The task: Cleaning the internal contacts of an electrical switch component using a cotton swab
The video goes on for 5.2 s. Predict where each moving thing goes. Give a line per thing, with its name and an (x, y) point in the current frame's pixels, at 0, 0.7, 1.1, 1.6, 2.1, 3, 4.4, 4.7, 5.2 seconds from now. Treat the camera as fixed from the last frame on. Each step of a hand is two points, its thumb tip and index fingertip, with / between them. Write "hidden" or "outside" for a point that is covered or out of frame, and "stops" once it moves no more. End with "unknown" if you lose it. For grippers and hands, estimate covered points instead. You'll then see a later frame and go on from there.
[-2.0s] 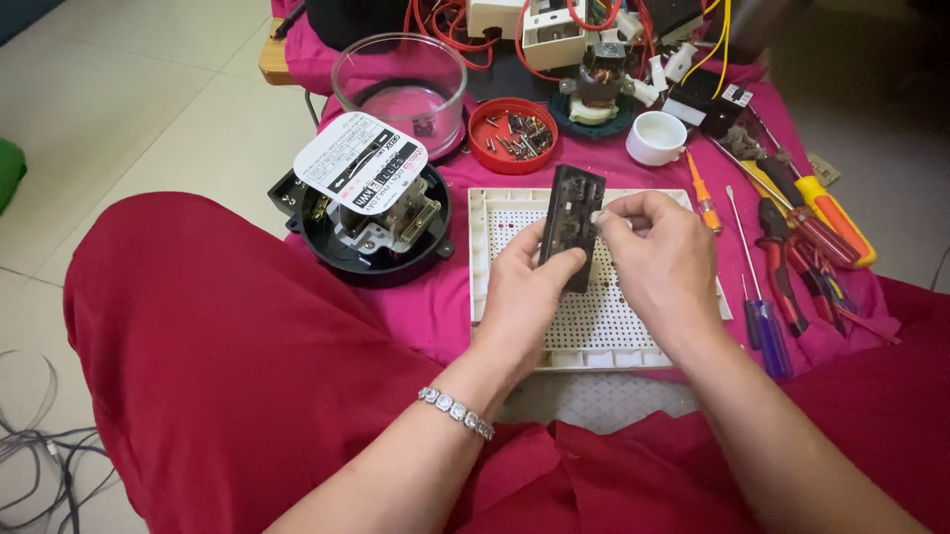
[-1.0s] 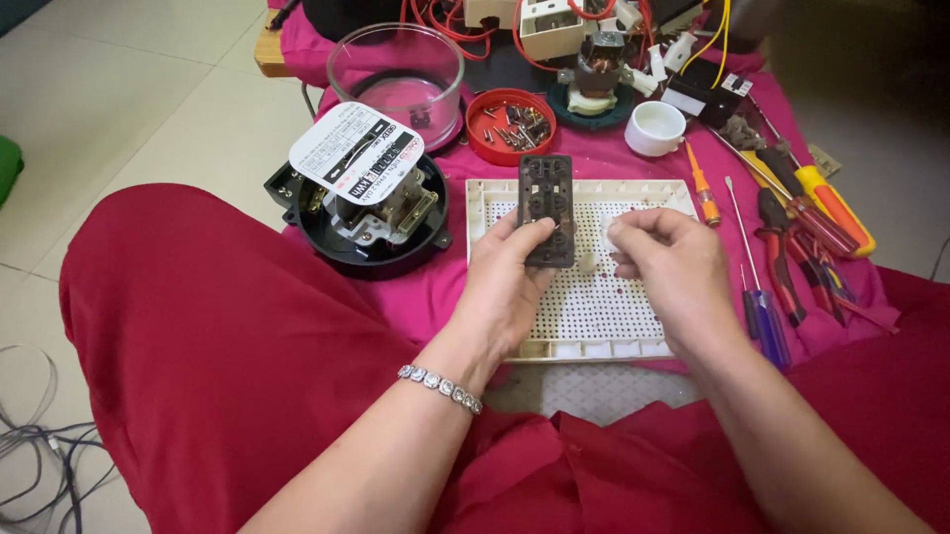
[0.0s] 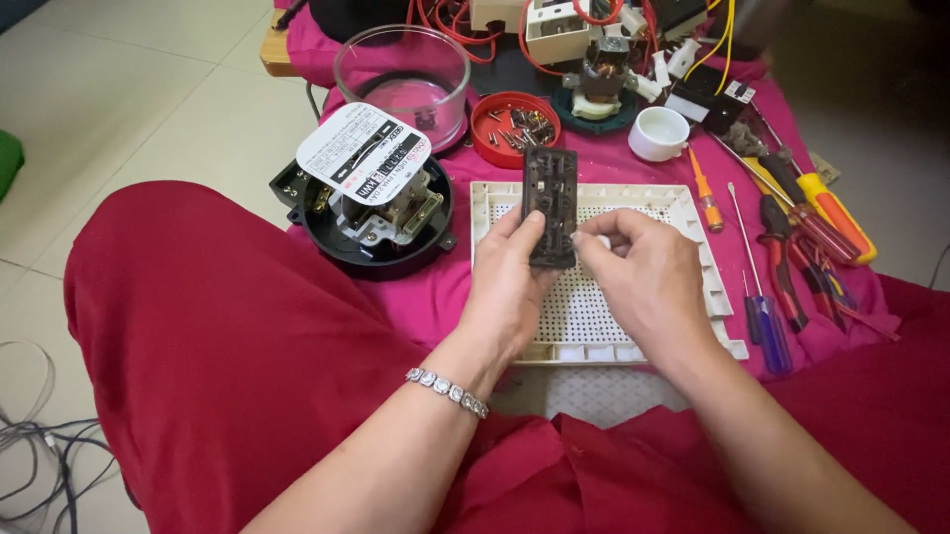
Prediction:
black rectangular switch component: (549, 208) (557, 205) (565, 216) (554, 211) (557, 218) (551, 208) (568, 225) stops
white cotton wad: (579, 239) (581, 246) (585, 242) (577, 250) (575, 248) (610, 232) (601, 212) stops
left hand: (536, 210)/(539, 197) (544, 212)/(548, 194) (553, 227)/(558, 211) (540, 220)/(545, 203) (543, 224)/(550, 210) (530, 205)/(538, 192) (571, 225)/(558, 200) stops
right hand: (585, 244)/(584, 241) (589, 254)/(585, 249) (600, 242)/(596, 240) (589, 255)/(584, 250) (587, 255)/(585, 253) (614, 223)/(614, 217) (602, 228)/(601, 203) (619, 213)/(624, 204) (609, 226)/(616, 203)

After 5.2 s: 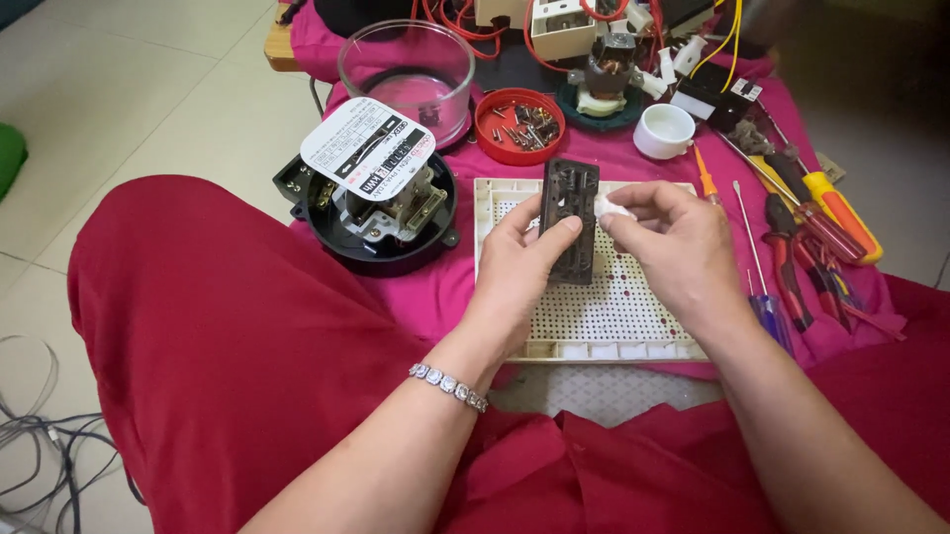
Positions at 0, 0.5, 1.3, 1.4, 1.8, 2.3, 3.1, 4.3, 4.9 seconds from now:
white cotton wad: (610, 209) (593, 214) (604, 216) (601, 220) (604, 223) (600, 222) (643, 203) (604, 227) (628, 217)
right hand: (612, 224)/(620, 201) (603, 226)/(597, 215) (606, 220)/(609, 212) (608, 230)/(607, 219) (608, 233)/(611, 223) (605, 231)/(605, 219) (653, 207)/(648, 198) (610, 234)/(607, 223) (634, 221)/(634, 209)

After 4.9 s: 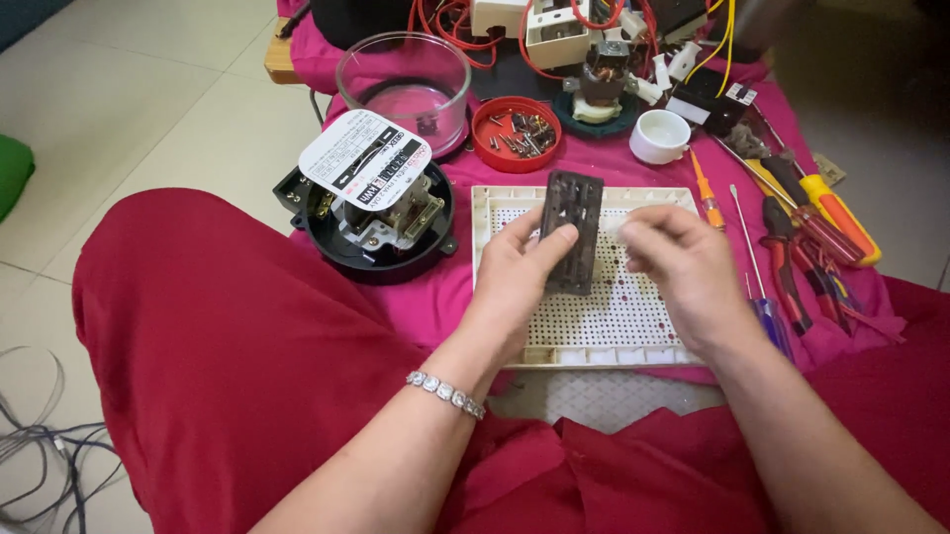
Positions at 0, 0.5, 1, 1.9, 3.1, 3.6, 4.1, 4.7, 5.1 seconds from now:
black rectangular switch component: (570, 233) (561, 223) (582, 237) (539, 199) (551, 219) stops
white cotton wad: (622, 228) (615, 221) (623, 212) (606, 220) (587, 230) (585, 225) (592, 229) (585, 242) (559, 249)
left hand: (567, 229)/(556, 207) (540, 206)/(549, 194) (561, 227)/(568, 210) (542, 219)/(515, 203) (577, 243)/(539, 182) (575, 246)/(536, 182) (585, 242)/(543, 184) (538, 202)/(545, 176) (527, 204)/(535, 180)
right hand: (628, 233)/(628, 221) (622, 224)/(629, 213) (624, 219)/(628, 206) (611, 226)/(614, 218) (587, 234)/(591, 240) (594, 227)/(592, 231) (601, 231)/(602, 238) (584, 236)/(592, 243) (561, 249)/(564, 253)

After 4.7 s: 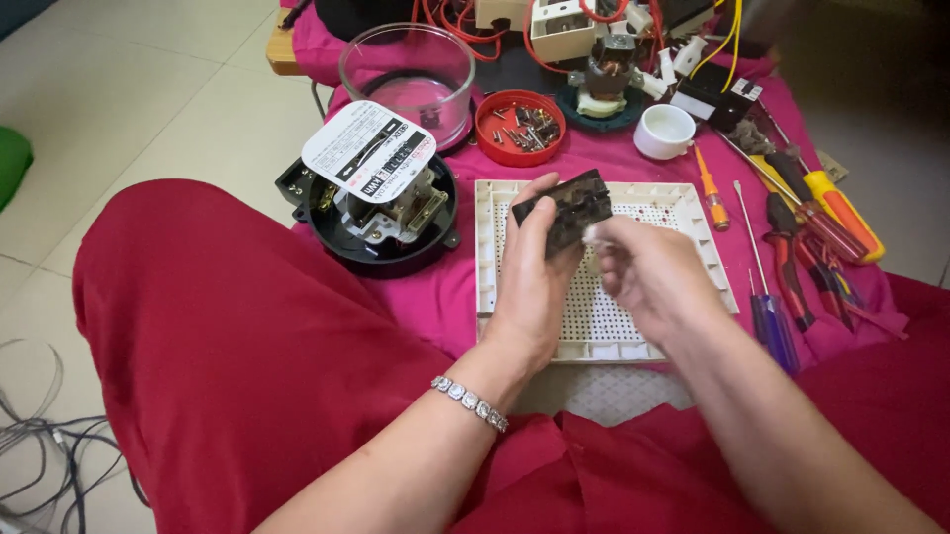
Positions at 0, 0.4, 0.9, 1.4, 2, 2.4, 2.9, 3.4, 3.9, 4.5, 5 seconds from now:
white cotton wad: (592, 234) (566, 242) (594, 230) (588, 227) (581, 238) (576, 238) (580, 241) (595, 233) (581, 228) (588, 226) (578, 233)
left hand: (546, 194)/(552, 167) (534, 196)/(541, 171) (525, 191)/(530, 168) (535, 193)/(541, 171) (535, 193)/(539, 170) (532, 194)/(536, 173) (541, 201)/(543, 173) (568, 201)/(561, 169) (556, 199)/(547, 169) (554, 204)/(538, 181) (547, 205)/(530, 183)
right hand: (591, 229)/(599, 235) (568, 242)/(571, 246) (570, 233)/(591, 222) (596, 227)/(599, 220) (581, 232)/(592, 216) (581, 232)/(586, 233) (588, 233)/(590, 234) (598, 231)/(604, 224) (586, 221)/(611, 211) (599, 219)/(617, 206) (587, 231)/(606, 214)

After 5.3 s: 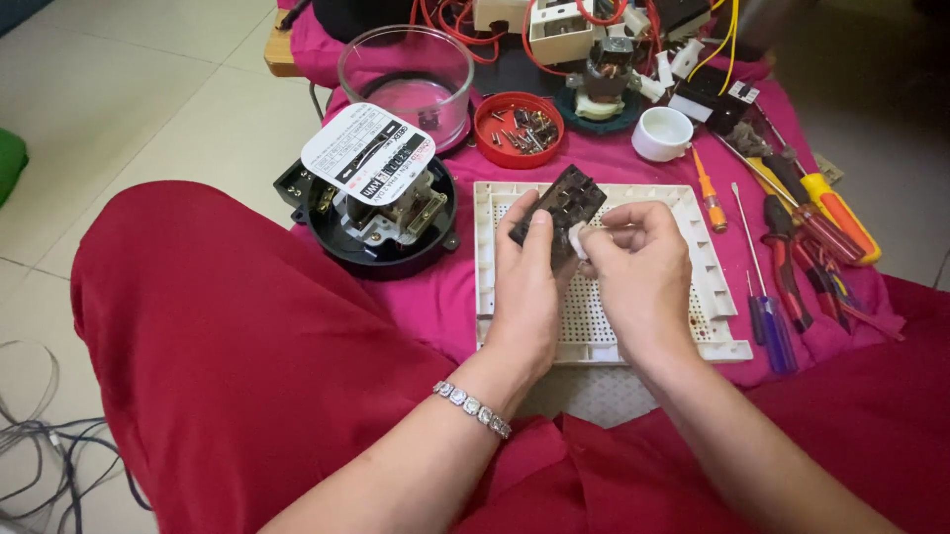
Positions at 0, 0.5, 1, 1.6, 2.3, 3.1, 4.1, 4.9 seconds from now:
white cotton wad: (579, 237) (610, 220) (618, 222) (618, 216) (621, 226) (614, 216) (598, 224) (597, 230)
left hand: (539, 212)/(529, 193) (553, 213)/(543, 193) (559, 213)/(549, 193) (565, 215)/(555, 194) (541, 209)/(535, 195) (549, 207)/(543, 192) (548, 217)/(540, 199) (554, 215)/(539, 192)
right hand: (590, 233)/(608, 222) (622, 214)/(640, 201) (630, 221)/(649, 206) (636, 213)/(655, 201) (629, 221)/(637, 207) (633, 212)/(637, 208) (603, 228)/(608, 222) (603, 231)/(608, 231)

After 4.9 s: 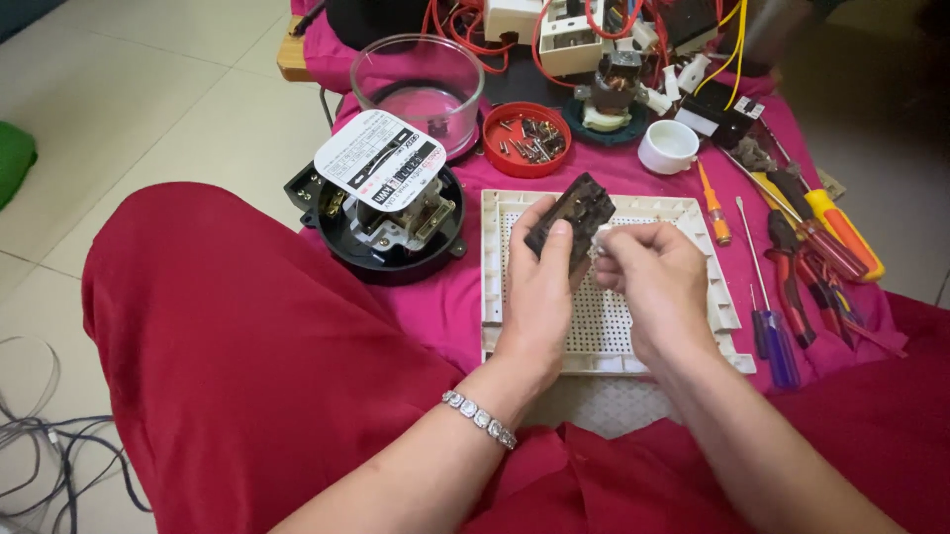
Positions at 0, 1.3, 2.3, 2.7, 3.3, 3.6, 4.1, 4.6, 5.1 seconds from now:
black rectangular switch component: (572, 220) (568, 223) (593, 240) (592, 246) (582, 253) (581, 253) (545, 210) (583, 230) (605, 250)
white cotton wad: (601, 237) (594, 245) (614, 258) (617, 256) (605, 262) (605, 264) (656, 237) (636, 241) (640, 242)
left hand: (560, 221)/(545, 199) (554, 220)/(543, 200) (591, 238)/(573, 209) (590, 250)/(574, 222) (580, 246)/(567, 222) (577, 248)/(566, 226) (485, 206)/(513, 221) (565, 238)/(557, 197) (589, 262)/(585, 217)
right hand: (607, 238)/(613, 238) (596, 250)/(603, 247) (627, 262)/(628, 253) (620, 264)/(618, 261) (615, 275)/(613, 266) (609, 278)/(607, 271) (669, 234)/(676, 233) (633, 243)/(645, 229) (655, 244)/(659, 233)

